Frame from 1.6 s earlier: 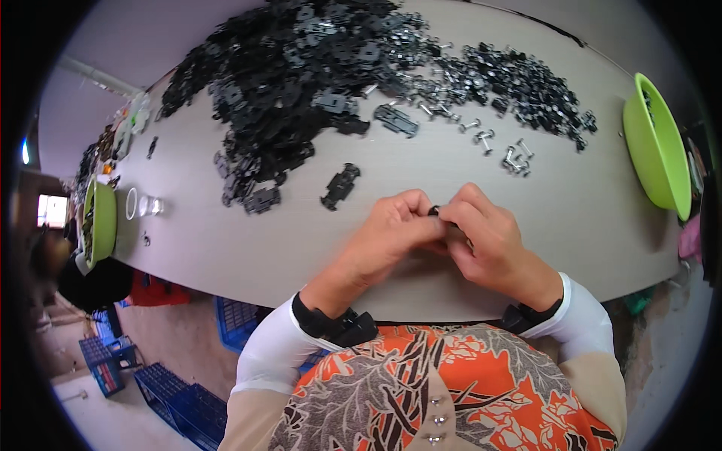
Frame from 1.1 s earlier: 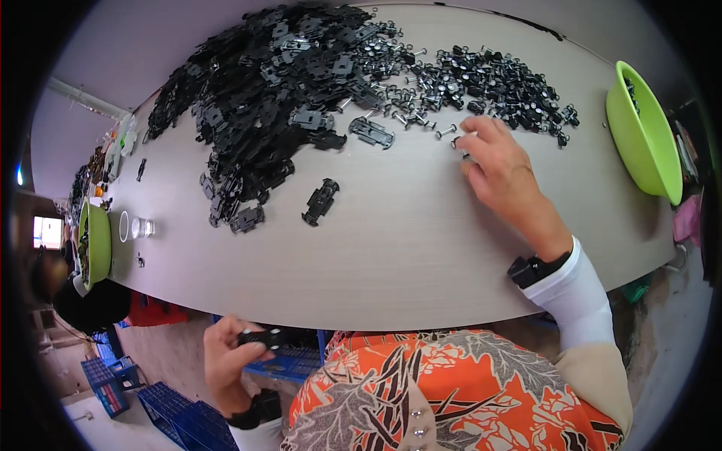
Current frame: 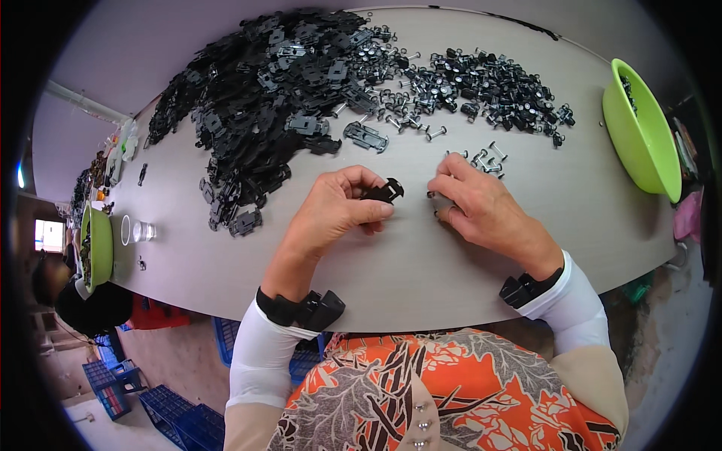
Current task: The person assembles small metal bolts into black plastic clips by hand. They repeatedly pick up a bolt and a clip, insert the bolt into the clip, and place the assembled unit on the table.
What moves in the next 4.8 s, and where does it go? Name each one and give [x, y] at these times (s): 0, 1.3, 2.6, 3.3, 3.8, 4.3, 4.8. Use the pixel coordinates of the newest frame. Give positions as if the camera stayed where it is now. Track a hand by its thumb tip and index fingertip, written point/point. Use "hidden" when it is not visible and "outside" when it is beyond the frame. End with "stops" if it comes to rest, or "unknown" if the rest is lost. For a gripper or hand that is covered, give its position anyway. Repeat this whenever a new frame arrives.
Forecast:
black plastic clip: [382, 193] [410, 223] [433, 216] [419, 222] [373, 255] hidden hidden
metal bolt with round ends: [433, 203] [431, 220] [453, 213] hidden hidden hidden hidden
metal bolt with round ends: [435, 133] [435, 133] [435, 133] [435, 133] [435, 133] [425, 130] [431, 213]
small black block with axle: hidden hidden [493, 200] [427, 218] [380, 252] hidden hidden
left hand: [389, 205]/[385, 193] [415, 211]/[417, 211] [414, 185]/[436, 209] [417, 202]/[428, 221] [381, 260]/[370, 253] [245, 340]/[239, 340] [373, 140]/[378, 134]
right hand: [449, 209]/[441, 197] [500, 177]/[500, 156] [505, 209]/[504, 205] [433, 237]/[440, 232] [413, 264]/[392, 253] [429, 141]/[433, 130] [439, 219]/[437, 209]

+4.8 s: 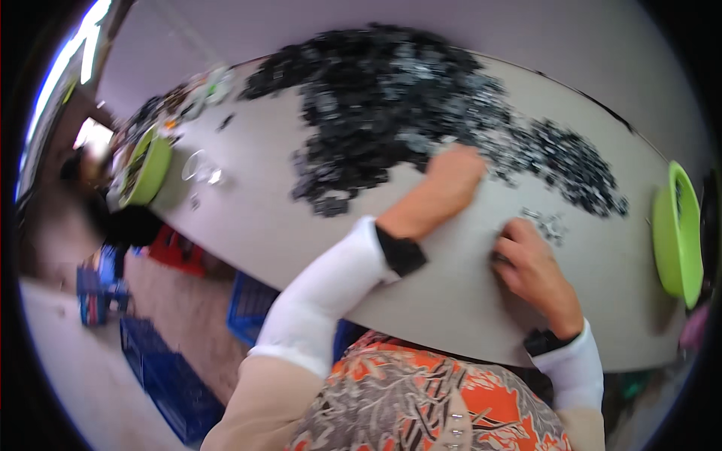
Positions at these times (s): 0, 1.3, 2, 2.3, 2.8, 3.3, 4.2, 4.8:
black plastic clip: hidden [494, 237] [493, 248] [490, 244] [489, 243] [489, 247] [496, 250] [499, 257]
metal bolt with round ends: [498, 255] [515, 242] [506, 255] [504, 250] [502, 249] [501, 254] hidden hidden
small black block with axle: hidden hidden hidden hidden [559, 196] [576, 253] [502, 250] [503, 256]
left hand: [464, 177]/[469, 173] [501, 226]/[496, 235] [500, 234]/[498, 244] [494, 233]/[494, 237] [495, 232]/[493, 237] [494, 233]/[493, 240] [496, 233]/[506, 247] [499, 245]/[493, 257]
right hand: [499, 263]/[502, 254] [505, 261]/[516, 226] [497, 269]/[505, 239] [534, 221]/[537, 207] [573, 204]/[563, 187] [595, 257]/[592, 250] [511, 263]/[507, 255] [510, 271]/[510, 269]

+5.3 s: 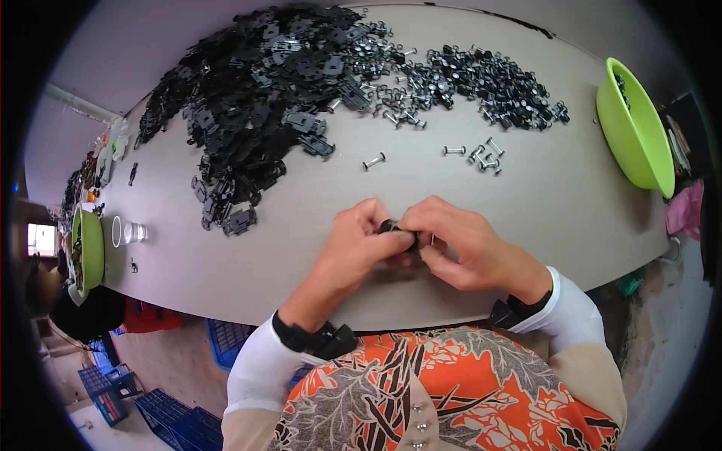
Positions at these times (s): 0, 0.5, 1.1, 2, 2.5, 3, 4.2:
black plastic clip: hidden hidden hidden [407, 186] [398, 196] [400, 191] [411, 224]
metal bolt with round ends: [453, 150] [444, 152] [447, 183] [448, 184] [451, 187] [455, 187] hidden
left hand: [405, 236]/[385, 233] [251, 352]/[240, 352] [338, 155]/[334, 127] [392, 195]/[399, 172] [392, 198]/[389, 183] [396, 182]/[398, 183] [417, 208]/[419, 210]
right hand: [432, 240]/[416, 229] [450, 155]/[453, 155] [459, 183]/[452, 180] [459, 193]/[451, 180] [463, 201]/[458, 197] [461, 194]/[452, 179] [435, 227]/[424, 207]

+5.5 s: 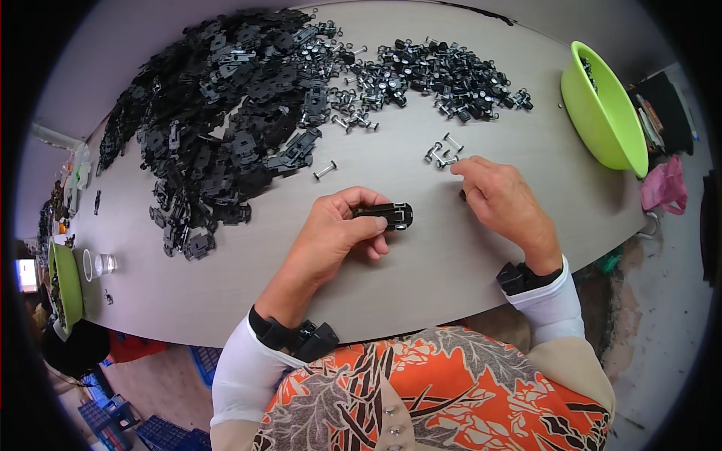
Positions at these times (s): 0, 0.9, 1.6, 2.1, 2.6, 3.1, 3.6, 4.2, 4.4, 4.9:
black plastic clip: [384, 216] [388, 214] [378, 220] [385, 225] [324, 283] hidden hidden hidden hidden hidden
black plastic clip: hidden hidden hidden hidden hidden hidden [311, 130] [356, 196] [354, 199] [356, 216]
metal bolt with round ends: [325, 170] [325, 170] [325, 170] [325, 170] [325, 170] [326, 166] [379, 206] [385, 199] [380, 201] [385, 206]
small black block with axle: [464, 195] [476, 200] [388, 218] [389, 221] [341, 286] hidden hidden hidden hidden hidden
left hand: [384, 221]/[387, 207] [379, 200]/[390, 204] [369, 200]/[391, 213] [376, 211]/[385, 229] [328, 284]/[310, 284] [236, 341]/[222, 331] [308, 131]/[306, 114] [349, 202]/[351, 185] [359, 195]/[360, 191] [353, 197]/[360, 206]
right hand: [470, 183]/[460, 175] [481, 206]/[482, 202] [406, 229]/[399, 224] [402, 235]/[400, 231] [374, 258]/[355, 245] [332, 175]/[343, 171] [382, 215]/[392, 208] [386, 212]/[379, 190] [386, 213]/[376, 189] [382, 227]/[366, 210]

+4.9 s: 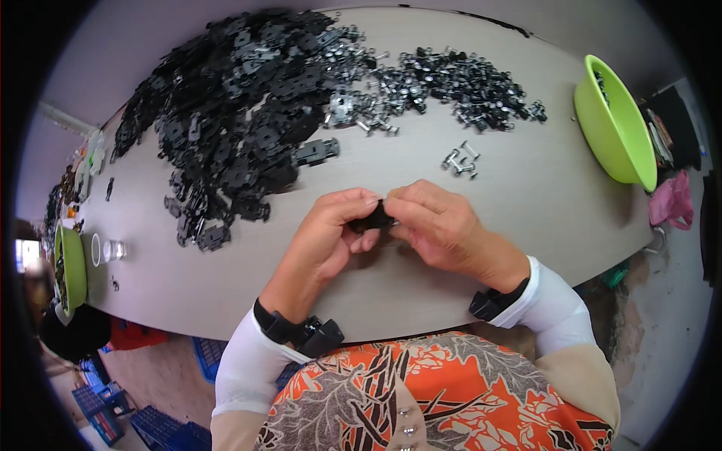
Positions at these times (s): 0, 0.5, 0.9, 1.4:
black plastic clip: [373, 216] [386, 213] stops
small black block with axle: hidden hidden [486, 136] [500, 174]
left hand: [372, 198]/[377, 207] [390, 207]/[392, 208] [386, 204]/[394, 200] [383, 208]/[392, 204]
right hand: [398, 229]/[384, 211] [473, 146]/[470, 129] [493, 138]/[489, 134] [505, 162]/[503, 160]

